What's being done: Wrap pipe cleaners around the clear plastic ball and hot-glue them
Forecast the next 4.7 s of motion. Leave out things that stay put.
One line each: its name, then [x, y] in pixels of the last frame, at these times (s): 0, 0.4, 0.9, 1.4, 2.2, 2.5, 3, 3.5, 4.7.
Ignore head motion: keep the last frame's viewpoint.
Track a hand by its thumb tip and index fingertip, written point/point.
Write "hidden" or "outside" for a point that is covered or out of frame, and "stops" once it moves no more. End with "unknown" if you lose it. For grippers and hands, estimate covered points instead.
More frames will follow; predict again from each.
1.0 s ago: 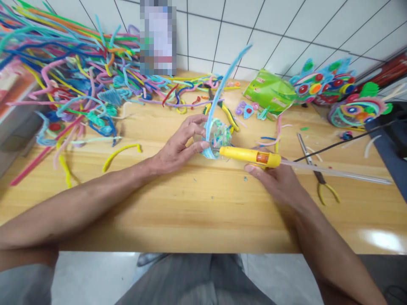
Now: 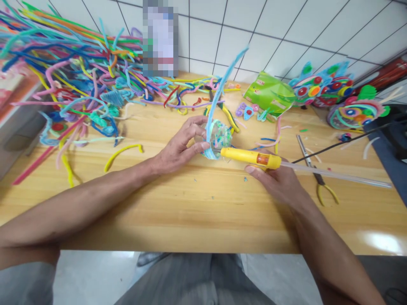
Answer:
clear plastic ball with pipe cleaner wrapping: [218, 140] [215, 140] [217, 141] [217, 143] [214, 144] [211, 141] [212, 141] [212, 141] [206, 130]
yellow hot glue gun: [255, 158] [260, 156] [370, 147] [359, 169] [357, 176] stops
light blue pipe cleaner: [218, 93] [215, 89] [211, 98] [212, 99] [216, 100] [228, 109] [229, 109] [231, 109] [206, 103]
left hand: [207, 148]/[206, 143] [208, 145]/[206, 142] [207, 145]/[206, 142] [208, 147]/[208, 143] [212, 145]/[212, 139] [219, 166]/[212, 124] [217, 160]/[215, 122] [216, 159]/[217, 123] [209, 135]/[210, 114]
right hand: [244, 165]/[245, 167] [248, 165]/[249, 168] [353, 151]/[343, 150] [345, 173]/[349, 180] [207, 129]/[209, 128] [215, 125]/[220, 129] [218, 122]/[221, 126] [217, 123]/[221, 126] [213, 135]/[220, 118]

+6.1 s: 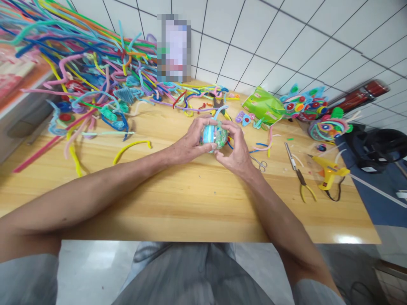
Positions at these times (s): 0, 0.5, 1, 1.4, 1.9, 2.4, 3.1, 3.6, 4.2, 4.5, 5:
left hand: [216, 148]/[217, 125] [216, 149]/[219, 125] [215, 148]/[219, 126] [216, 146]/[220, 125] [217, 144]/[219, 123] [217, 147]/[219, 124] [216, 149]/[221, 125] [217, 151]/[222, 126] [213, 140]/[221, 129] [215, 137]/[219, 130] [214, 139]/[219, 114]
right hand: [214, 152]/[220, 128] [213, 152]/[219, 127] [213, 150]/[218, 127] [213, 150]/[218, 126] [216, 150]/[219, 125] [215, 151]/[218, 126] [215, 152]/[212, 128] [216, 154]/[212, 130] [216, 154]/[212, 132] stops

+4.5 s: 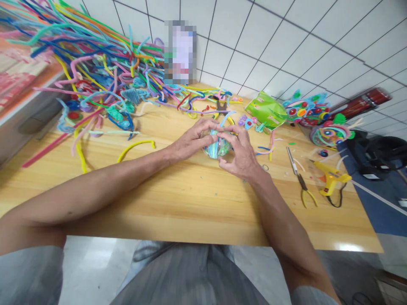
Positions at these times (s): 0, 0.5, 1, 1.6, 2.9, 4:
clear plastic ball with pipe cleaner wrapping: [217, 146] [216, 144] [217, 143] [214, 143] [212, 132] [214, 134]
light blue pipe cleaner: [223, 122] [222, 121] [224, 123] [220, 124] [206, 134] [206, 132]
left hand: [219, 139]/[222, 133] [217, 141]/[223, 117] [218, 147]/[223, 125] [217, 150]/[225, 129] [207, 121]/[216, 115] [210, 133]/[212, 117]
right hand: [220, 156]/[215, 135] [219, 156]/[214, 135] [219, 157]/[216, 132] [217, 157]/[216, 129] [226, 147]/[229, 127] [221, 151]/[220, 153]

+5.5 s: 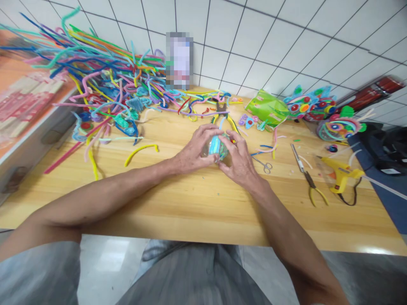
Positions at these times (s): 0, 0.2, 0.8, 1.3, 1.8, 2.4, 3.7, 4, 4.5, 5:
light blue pipe cleaner: [219, 130] [220, 131] [219, 143] [219, 143] [219, 146] [218, 147] [215, 139] [215, 141] [216, 144] [229, 142]
left hand: [219, 158]/[225, 133] [220, 159]/[226, 133] [219, 164]/[227, 134] [217, 164]/[230, 133] [218, 164]/[230, 138] [217, 163]/[229, 136] [215, 156]/[221, 129] [216, 156]/[221, 130] [215, 160]/[225, 134] [214, 168]/[230, 151]
right hand: [218, 158]/[219, 135] [218, 159]/[218, 136] [219, 160]/[220, 140] [217, 161]/[221, 140] [218, 160]/[220, 140] [218, 160]/[219, 138] [215, 162]/[222, 134] [214, 160]/[219, 135] [214, 162]/[222, 135] [232, 138]/[227, 140]

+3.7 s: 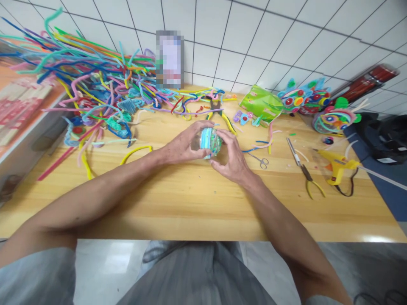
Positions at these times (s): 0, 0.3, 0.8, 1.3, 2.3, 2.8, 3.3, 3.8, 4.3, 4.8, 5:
clear plastic ball with pipe cleaner wrapping: [209, 142] [209, 143] [209, 146] [214, 151] [215, 152] [215, 152] [214, 152] [215, 152] stops
light blue pipe cleaner: [209, 137] [209, 139] [210, 142] [222, 139] [223, 141] [223, 142] [218, 141] [219, 141] [214, 152] stops
left hand: [209, 154]/[214, 127] [210, 154]/[215, 128] [210, 158]/[218, 131] [209, 167]/[223, 149] [211, 167]/[222, 136] [213, 167]/[223, 133] [213, 168]/[229, 144] [213, 166]/[228, 144] [213, 166]/[224, 144] [212, 165]/[222, 142] [212, 165]/[221, 142]
right hand: [210, 160]/[215, 132] [209, 158]/[212, 133] [210, 160]/[215, 133] [224, 136]/[221, 138] [218, 144]/[220, 131] [218, 145]/[222, 130] [214, 152]/[219, 130] [213, 152]/[219, 129] [217, 152]/[218, 137] [214, 152]/[213, 133] [213, 152]/[214, 131]

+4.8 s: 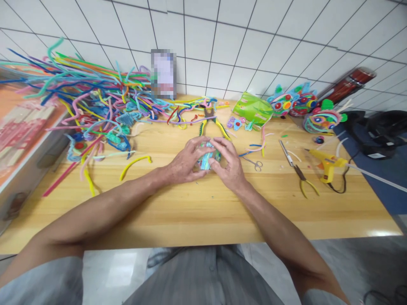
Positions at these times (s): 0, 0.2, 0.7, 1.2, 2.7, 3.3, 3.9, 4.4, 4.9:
clear plastic ball with pipe cleaner wrapping: [209, 157] [209, 156] [208, 156] [204, 148] [200, 142] stops
light blue pipe cleaner: [207, 158] [206, 158] [206, 158] [200, 145] [199, 145] [196, 143] [196, 143] [200, 145] [201, 147]
left hand: [207, 171]/[215, 150] [208, 171]/[214, 149] [209, 171]/[214, 149] [205, 154]/[203, 132] [195, 132]/[195, 128] [199, 148]/[194, 126] [207, 155]/[199, 130] [194, 132]/[194, 127] [196, 134]/[198, 131]
right hand: [208, 159]/[206, 142] [207, 159]/[207, 139] [207, 159]/[206, 142] [216, 151]/[215, 139] [209, 161]/[205, 147] [209, 155]/[211, 156] [207, 156]/[217, 150] [216, 152]/[220, 145] [218, 155]/[218, 146]

